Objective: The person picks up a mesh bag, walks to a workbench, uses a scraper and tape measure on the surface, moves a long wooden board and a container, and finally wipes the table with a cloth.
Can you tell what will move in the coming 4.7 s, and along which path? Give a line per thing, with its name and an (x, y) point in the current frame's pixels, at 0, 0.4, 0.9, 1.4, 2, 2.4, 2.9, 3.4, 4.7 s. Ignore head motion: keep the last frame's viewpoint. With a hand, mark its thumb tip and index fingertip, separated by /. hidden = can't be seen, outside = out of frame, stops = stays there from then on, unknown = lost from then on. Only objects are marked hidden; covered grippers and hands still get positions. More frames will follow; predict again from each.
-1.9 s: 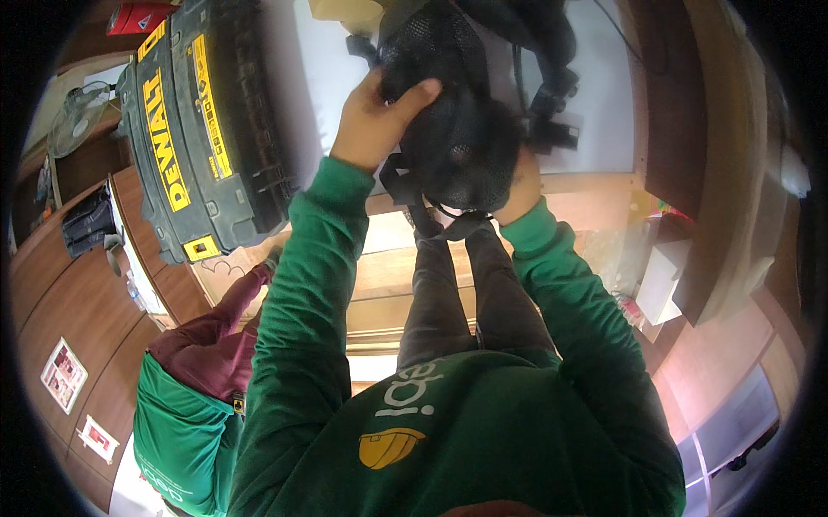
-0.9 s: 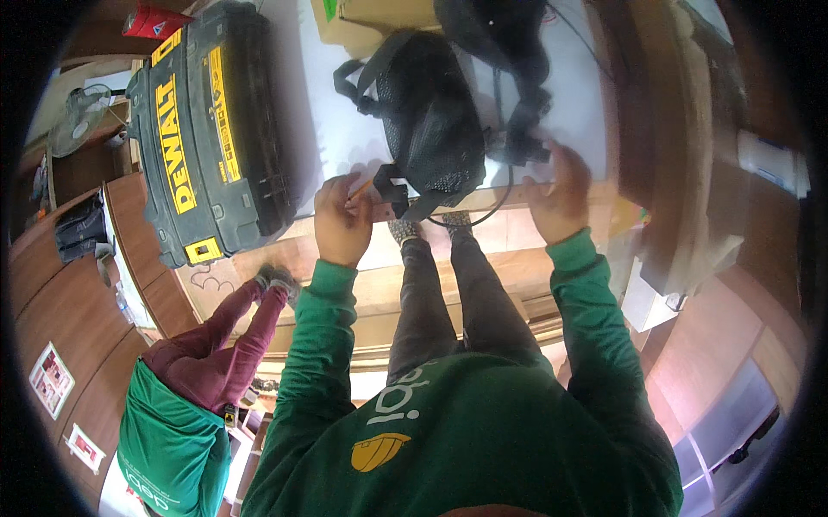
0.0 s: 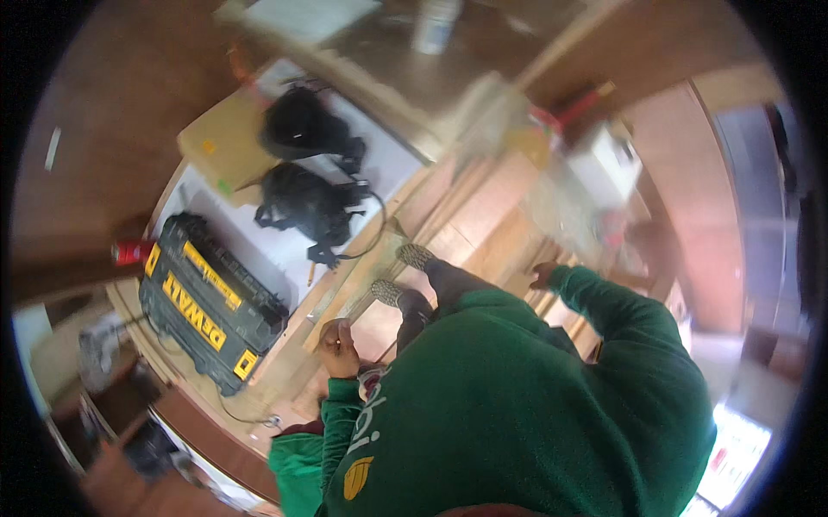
left hand: (345, 324)/(348, 328) (395, 321)/(393, 303) (510, 254)/(510, 250) (635, 250)/(632, 249) (680, 180)/(671, 182) (697, 177)/(692, 184) (699, 199)/(694, 203) (697, 237)/(695, 235) (681, 286)/(680, 288)
right hand: (530, 288)/(535, 274) (552, 311)/(557, 303) (594, 315)/(597, 311) (606, 323)/(607, 323) (591, 341)/(586, 346) (614, 319)/(610, 324) (617, 326)/(613, 332) (648, 341)/(640, 346) (644, 273)/(636, 274)

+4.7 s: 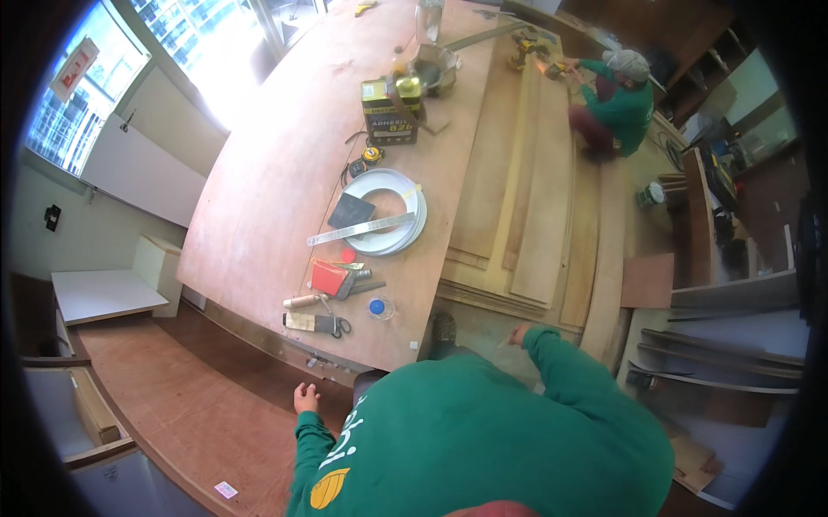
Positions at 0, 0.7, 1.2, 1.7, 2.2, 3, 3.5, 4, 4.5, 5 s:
red scraper with dark grip: (333, 279) (333, 279) (333, 279) (333, 279) (333, 279) (333, 279) (333, 279) (333, 279) (340, 288) (349, 336)
left hand: (312, 384)/(304, 380) (290, 361)/(282, 357) (274, 348)/(268, 350) (251, 346)/(251, 348) (230, 327)/(233, 326) (336, 299)/(336, 269) (341, 298)/(341, 255) (336, 297)/(340, 262) (334, 284)/(333, 279) (314, 314)/(316, 303)
right hand: (509, 341)/(514, 334) (496, 405)/(507, 402) (464, 395)/(468, 393) (433, 397)/(439, 401) (374, 410)/(377, 413) (383, 383)/(390, 384) (403, 414)/(407, 417) (369, 363)/(374, 364) (346, 302)/(361, 298) (369, 347)/(372, 342)

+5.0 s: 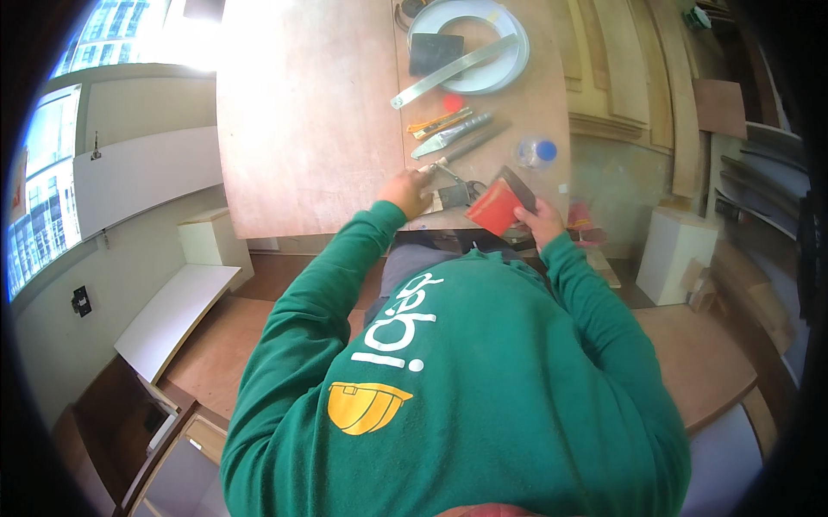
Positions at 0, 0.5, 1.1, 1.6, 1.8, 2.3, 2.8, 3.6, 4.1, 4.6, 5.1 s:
red scraper with dark grip: (501, 203) (527, 219) (500, 203) (492, 212) (501, 219) (475, 218) (472, 216) (494, 230) (514, 238) (474, 198) (453, 140)
beige scraper with dark grip: (442, 199) (444, 207) (482, 202) (507, 210) (515, 214) hidden hidden hidden hidden hidden hidden
black-handled scissors: (467, 186) (467, 186) (467, 186) (467, 186) (467, 186) (467, 184) (456, 178) (488, 192) (508, 202) (471, 164) (435, 117)
bunch of utility knives and wooden-handled file: (446, 136) (446, 136) (446, 136) (446, 136) (459, 128) (462, 127) (445, 127) (445, 138) (440, 151) (280, 235) (229, 260)
left hand: (430, 192)/(425, 178) (447, 209)/(439, 198) (480, 204)/(476, 197) (457, 155)/(437, 125) (457, 149)/(436, 116) (460, 142)/(454, 126) (446, 138)/(440, 124) (457, 155)/(446, 132) (449, 164)/(448, 154) (305, 216)/(300, 217) (247, 242)/(253, 250)
right hand: (516, 208)/(514, 201) (539, 223)/(538, 219) (505, 190)/(499, 187) (506, 181)/(498, 183) (508, 180)/(510, 183) (476, 186)/(484, 182) (464, 188)/(472, 178) (492, 197)/(496, 190) (509, 207)/(515, 201) (476, 169)/(487, 169) (449, 124)/(456, 129)

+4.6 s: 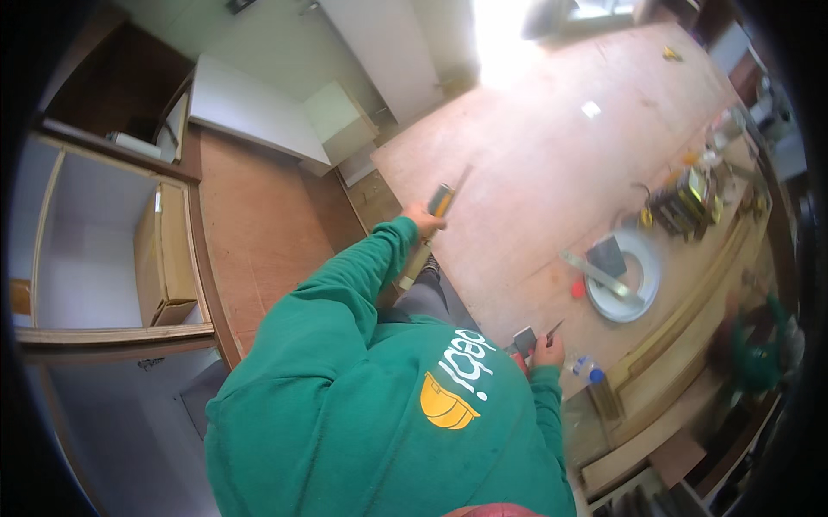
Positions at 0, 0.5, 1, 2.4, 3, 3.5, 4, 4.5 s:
red scraper with dark grip: (520, 346) (546, 302) (508, 207) (502, 203) (494, 216) (436, 135) (350, 111) (340, 118)
beige scraper with dark grip: hidden hidden hidden hidden (502, 205) (443, 130) (361, 106) (346, 120)
black-handled scissors: (552, 333) (553, 273) (484, 158) (508, 179) (512, 190) (434, 101) (361, 87) (346, 101)
bunch of utility knives and wooden-handled file: (432, 217) (358, 164) (335, 125) (224, 86) (281, 79) (329, 109) (325, 106) (319, 108)
left hand: (443, 225)/(436, 219) (371, 167)/(361, 175) (347, 121)/(341, 133) (203, 111)/(217, 96) (276, 103)/(276, 101) (337, 111)/(332, 117) (328, 113)/(324, 117) (324, 114)/(320, 119)
right hand: (543, 336)/(546, 343) (562, 297)/(560, 303) (519, 187)/(520, 195) (510, 191)/(511, 191) (512, 198)/(509, 205) (452, 117)/(450, 124) (363, 99)/(365, 101) (345, 114)/(348, 112)

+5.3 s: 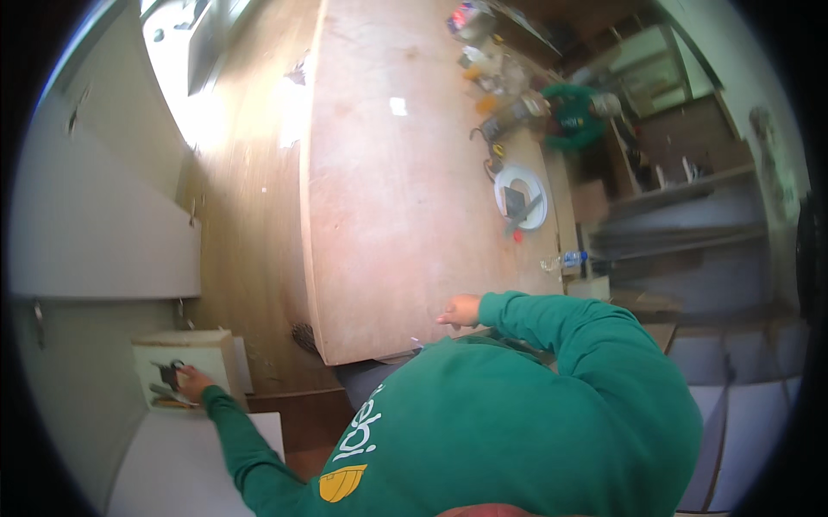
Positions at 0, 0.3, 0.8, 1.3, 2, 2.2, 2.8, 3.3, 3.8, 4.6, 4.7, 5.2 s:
pair of tape measures, yellow and black: (495, 158) (495, 158) (495, 158) (495, 158) (482, 152) (482, 150) (472, 184) (369, 302) (179, 382) (180, 385) (187, 387) (187, 387)
left hand: (184, 362)/(186, 370) (279, 300)/(271, 296) (430, 267)/(425, 243) (457, 291)/(448, 271) (445, 250)/(428, 228) (446, 249)/(430, 227) (451, 236)/(429, 223) (363, 290)/(358, 285) (182, 375)/(186, 387) (191, 377)/(182, 399) (232, 362)/(215, 383) (429, 315)/(416, 307)
right hand: (442, 321)/(447, 320) (478, 299)/(473, 288) (508, 234)/(506, 234) (509, 217)/(504, 182) (482, 172)/(473, 150) (484, 169)/(475, 151) (477, 212)/(465, 186) (393, 322)/(348, 279) (382, 290)/(362, 257) (408, 296)/(403, 280) (451, 289)/(453, 287) (506, 206)/(507, 210)

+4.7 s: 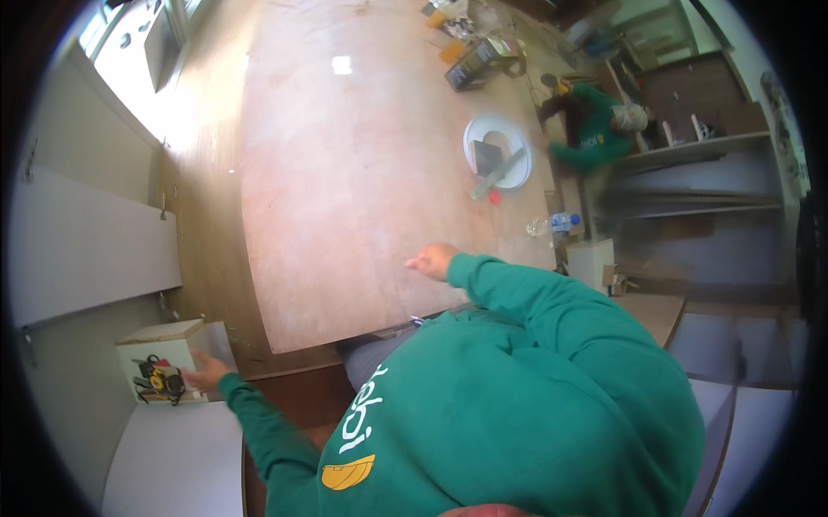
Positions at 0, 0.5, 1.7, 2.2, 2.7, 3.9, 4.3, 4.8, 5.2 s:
steel ruler: (498, 173) (497, 174) (502, 209) (494, 214) (454, 232) (151, 381) (150, 383) (144, 381) (140, 379)
dark gray square pad: (486, 158) (486, 158) (467, 205) (460, 209) (416, 222) (139, 394) (141, 397) (148, 387) (140, 388)
small red cap: (494, 196) (494, 196) (494, 196) (494, 196) (490, 194) (330, 283) (185, 353) (166, 357) (166, 357)
left hand: (194, 348)/(181, 369) (380, 300)/(363, 292) (478, 230)/(449, 217) (474, 226)/(438, 216) (432, 241)/(389, 234) (149, 378)/(146, 406) (150, 380)/(156, 411) (157, 374)/(163, 395) (148, 373)/(145, 398)
right hand: (413, 268)/(418, 265) (490, 169)/(493, 174) (474, 203)/(469, 204) (471, 203)/(465, 213) (482, 195)/(487, 188) (344, 276)/(361, 276) (190, 347)/(200, 343) (261, 300)/(275, 296) (430, 268)/(441, 261)

